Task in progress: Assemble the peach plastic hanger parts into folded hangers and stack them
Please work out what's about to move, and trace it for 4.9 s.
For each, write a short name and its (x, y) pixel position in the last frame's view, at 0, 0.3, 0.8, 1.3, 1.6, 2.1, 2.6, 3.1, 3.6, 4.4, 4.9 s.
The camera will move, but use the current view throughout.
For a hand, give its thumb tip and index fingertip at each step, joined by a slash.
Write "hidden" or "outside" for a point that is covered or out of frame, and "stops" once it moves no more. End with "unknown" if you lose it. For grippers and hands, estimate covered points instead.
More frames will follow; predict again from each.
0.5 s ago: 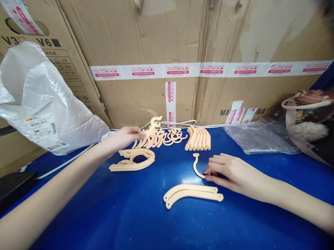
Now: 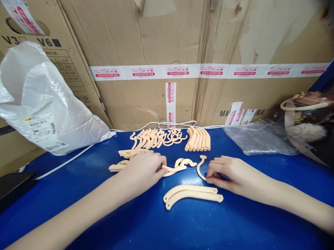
peach plastic hanger hook: (199, 171) (199, 173) (201, 177) (200, 176) (200, 175) (199, 175) (199, 174) (200, 174) (203, 168) (189, 158) (193, 157)
peach curved hanger arm: (193, 194) (193, 194) (193, 194) (193, 194) (193, 194) (193, 194) (193, 194) (193, 194) (198, 206) (155, 187) (159, 184)
left hand: (165, 166)/(161, 173) (163, 170)/(158, 173) (167, 187)/(172, 178) (168, 184)/(173, 168) (169, 184)/(174, 169) (165, 183)/(171, 189) (172, 187)/(176, 186) (178, 211)/(182, 193) (175, 199)/(176, 200) (171, 181)/(162, 193) (173, 183)/(171, 189)
right hand: (207, 178)/(211, 181) (200, 168)/(193, 164) (186, 164)/(181, 162) (197, 172)/(184, 166) (197, 172)/(184, 165) (204, 161)/(199, 160) (204, 162)/(201, 163) (204, 158)/(196, 156) (206, 158)/(207, 160) (185, 170)/(188, 169) (188, 163)/(183, 151)

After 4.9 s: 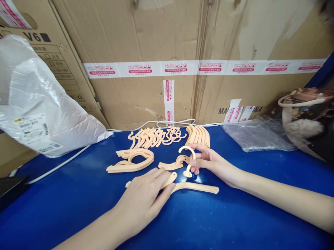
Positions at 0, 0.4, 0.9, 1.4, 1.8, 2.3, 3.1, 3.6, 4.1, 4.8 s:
peach plastic hanger hook: (194, 156) (190, 158) (191, 156) (187, 160) (190, 154) (191, 154) (190, 156) (192, 154) (193, 154) (189, 174)
peach curved hanger arm: (159, 184) (163, 185) (160, 183) (165, 188) (164, 181) (167, 180) (162, 181) (158, 181) (158, 181) (160, 179)
left hand: (174, 183)/(172, 189) (173, 186)/(167, 195) (173, 184)/(172, 177) (175, 187)/(171, 188) (170, 183)/(172, 184) (173, 185)/(181, 182) (172, 187)/(181, 184) (170, 185)/(177, 181) (170, 184)/(177, 177) (171, 179)/(178, 172)
right hand: (189, 162)/(183, 149) (188, 163)/(184, 148) (188, 163)/(182, 150) (184, 178)/(181, 175) (187, 166)/(184, 165) (188, 167)/(185, 164) (188, 171)/(184, 170) (188, 170)/(185, 171) (189, 171)/(187, 171) (186, 187)/(185, 194)

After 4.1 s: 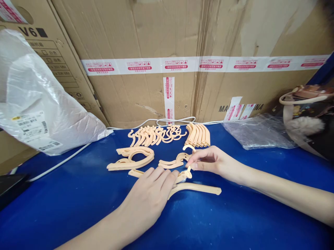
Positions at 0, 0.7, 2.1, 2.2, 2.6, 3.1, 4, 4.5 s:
peach plastic hanger hook: (194, 151) (189, 172) (194, 152) (194, 152) (198, 149) (196, 153) (176, 149) (175, 150)
peach curved hanger arm: (158, 178) (161, 176) (160, 182) (160, 182) (164, 181) (161, 182) (161, 194) (157, 203)
peach curved hanger arm: (194, 187) (194, 187) (194, 187) (194, 187) (194, 187) (194, 187) (193, 179) (194, 178)
left hand: (170, 181)/(177, 174) (172, 176)/(178, 170) (176, 187)/(183, 174) (175, 186)/(182, 174) (172, 185)/(182, 175) (176, 185)/(183, 174) (184, 172)/(184, 174) (177, 165)/(185, 167)
right hand: (190, 168)/(187, 168) (186, 184)/(185, 191) (189, 167)/(188, 171) (189, 166)/(188, 171) (189, 164)/(187, 168) (186, 167)/(185, 174) (197, 178)/(193, 184) (196, 184)/(185, 178)

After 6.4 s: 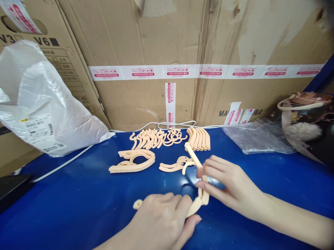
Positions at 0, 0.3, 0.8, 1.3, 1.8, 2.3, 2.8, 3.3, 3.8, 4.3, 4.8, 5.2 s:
peach plastic hanger hook: (191, 164) (198, 158) (201, 163) (201, 155) (202, 155) (199, 158) (198, 163) (197, 160) (189, 156) (193, 156) (195, 152) (199, 152)
peach curved hanger arm: (188, 210) (196, 186) (204, 181) (195, 189) (196, 184) (196, 187) (196, 190) (196, 189) (195, 182) (197, 189) (195, 192) (196, 194)
peach curved hanger arm: (197, 163) (199, 153) (199, 159) (203, 152) (205, 152) (201, 154) (200, 160) (199, 156) (190, 152) (196, 152) (201, 149) (206, 150)
small peach hanger end clip: (175, 168) (175, 168) (178, 178) (174, 166) (176, 178) (176, 188) (177, 195) (178, 196) (174, 184) (170, 173) (167, 163) (180, 173)
small peach hanger end clip: (177, 165) (177, 165) (178, 172) (170, 174) stops
left hand: (192, 214)/(187, 215) (190, 190)/(193, 183) (174, 189)/(181, 176) (167, 176)/(177, 169) (176, 183)/(177, 196) (181, 192)/(179, 187) (181, 192)/(173, 192) (182, 193)/(177, 196) (176, 191)/(178, 189) (175, 196)/(179, 184) (170, 195)/(180, 197) (166, 191)/(180, 198)
right hand: (200, 181)/(200, 183) (212, 164)/(204, 167) (211, 162)/(209, 166) (197, 192)/(198, 191) (198, 188)/(192, 182) (196, 191)/(190, 185) (196, 194)/(194, 196) (196, 193)/(189, 189) (206, 161)/(199, 161) (207, 161)/(196, 160) (204, 161)/(197, 156) (206, 157)/(203, 157)

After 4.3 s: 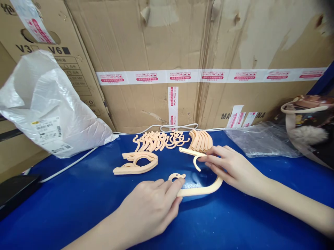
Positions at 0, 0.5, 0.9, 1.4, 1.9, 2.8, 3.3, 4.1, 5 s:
peach plastic hanger hook: (196, 158) (198, 155) (202, 155) (200, 159) (198, 173) (194, 203) (180, 182) hidden hidden
peach curved hanger arm: (200, 191) (199, 195) (199, 197) (201, 205) (204, 222) (184, 232) (182, 169) (173, 168) (171, 168)
peach curved hanger arm: (199, 154) (204, 152) (209, 153) (206, 156) (196, 190) (203, 214) (183, 190) (189, 188) (189, 186)
small peach hanger end clip: (174, 174) (170, 165) (184, 175) (198, 198) (193, 200) (184, 204) (183, 174) hidden hidden
small peach hanger end clip: (173, 176) (173, 176) (173, 176) (173, 176) (173, 176) (197, 182) (211, 186) (203, 171) (207, 180)
left hand: (178, 198)/(183, 186) (174, 197)/(184, 199) (169, 193)/(183, 200) (186, 213)/(197, 212) (194, 219)/(203, 220) (185, 207)/(175, 202) (171, 172)/(174, 172) (194, 192)/(191, 191) (192, 190)/(191, 191)
right hand: (210, 163)/(199, 162) (207, 163)/(200, 159) (209, 159)/(205, 160) (207, 163)/(201, 164) (201, 194)/(191, 180) (219, 150)/(211, 149) (206, 191)/(199, 186) (205, 173)/(204, 181) (202, 184)/(206, 191)

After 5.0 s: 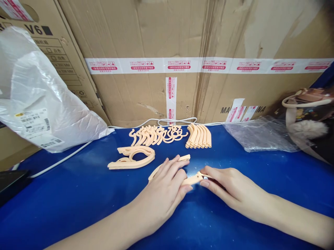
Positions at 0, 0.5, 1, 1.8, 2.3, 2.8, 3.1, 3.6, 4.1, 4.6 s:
peach plastic hanger hook: hidden hidden hidden (178, 176) (182, 177) (194, 182) (188, 183) (185, 171) (187, 170) (176, 163)
peach curved hanger arm: (168, 163) (169, 165) (169, 167) (170, 164) (170, 165) (177, 195) (185, 210) (189, 197) (189, 196) (173, 173)
peach curved hanger arm: (186, 181) (187, 182) (188, 184) (192, 202) (194, 206) (204, 189) (194, 180) (194, 164) (195, 163) (175, 158)
small peach hanger end clip: hidden hidden hidden hidden hidden (178, 180) (176, 194) (180, 188) (183, 187) (167, 167)
small peach hanger end clip: (205, 176) (205, 180) (210, 187) (195, 180) (196, 176) (198, 173) (185, 179) hidden hidden hidden
left hand: (190, 186)/(188, 187) (189, 186)/(187, 190) (188, 189)/(188, 193) (177, 180)/(184, 176) (185, 182)/(188, 175) (169, 184)/(195, 171) (181, 215)/(193, 174) (193, 209)/(190, 163) (185, 193)/(189, 162) (160, 171)/(171, 162)
right hand: (200, 180)/(203, 186) (205, 182)/(200, 178) (205, 186)/(200, 181) (213, 197)/(203, 200) (216, 206)/(195, 204) (206, 182)/(202, 178) (203, 188)/(198, 180) (202, 174)/(211, 184) (205, 173)/(211, 184) (202, 183)/(190, 173)

